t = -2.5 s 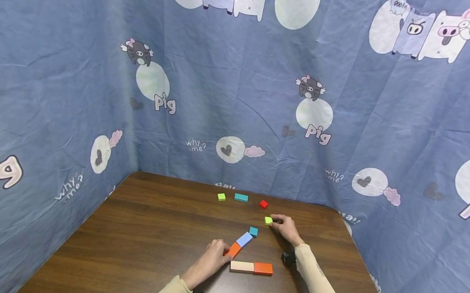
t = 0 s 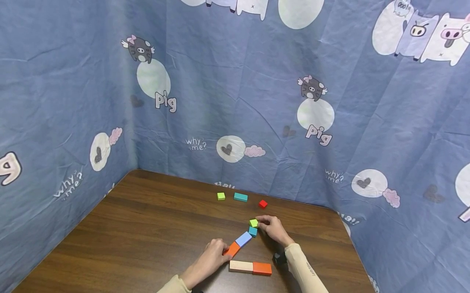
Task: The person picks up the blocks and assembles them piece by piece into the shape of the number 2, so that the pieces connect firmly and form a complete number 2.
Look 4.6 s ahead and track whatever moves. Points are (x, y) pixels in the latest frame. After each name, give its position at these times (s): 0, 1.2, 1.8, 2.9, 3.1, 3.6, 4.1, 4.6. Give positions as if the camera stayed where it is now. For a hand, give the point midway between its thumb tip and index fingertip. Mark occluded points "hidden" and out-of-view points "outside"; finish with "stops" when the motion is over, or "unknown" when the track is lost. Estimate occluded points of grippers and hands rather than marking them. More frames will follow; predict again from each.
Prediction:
right hand: (250, 221) (257, 212) (262, 205) (257, 203) stops

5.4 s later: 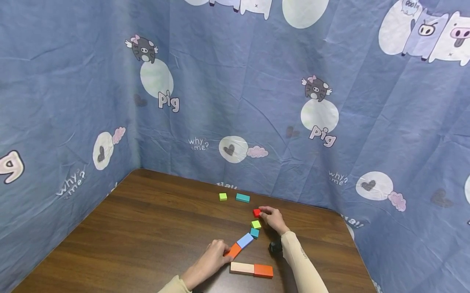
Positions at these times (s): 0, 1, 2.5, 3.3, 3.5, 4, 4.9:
left hand: (226, 255) (226, 255) (225, 254) (225, 254) (225, 254) (225, 255) (223, 246)
right hand: (252, 210) (250, 213) (249, 214) (249, 214) (249, 213) (254, 215) (250, 222)

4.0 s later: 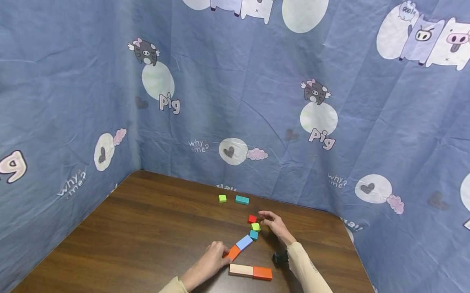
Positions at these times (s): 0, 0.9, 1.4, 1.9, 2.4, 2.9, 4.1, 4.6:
teal rectangular block: (242, 199) (242, 199) (242, 199) (242, 199) (242, 199) (243, 200) (235, 217) (238, 219)
left hand: (224, 256) (222, 248) (217, 223) (221, 209) (229, 198) (233, 201) (224, 215) (227, 218)

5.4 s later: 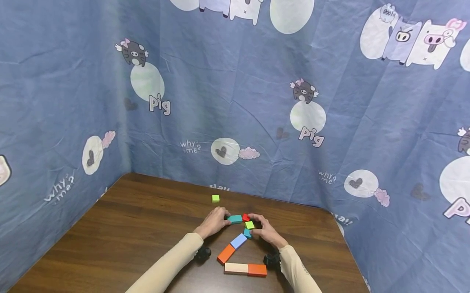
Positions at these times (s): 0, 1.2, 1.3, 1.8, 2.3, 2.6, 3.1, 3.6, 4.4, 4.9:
left hand: (224, 218) (223, 211) (223, 211) (224, 209) (224, 209) (225, 209) (220, 208) (208, 200) stops

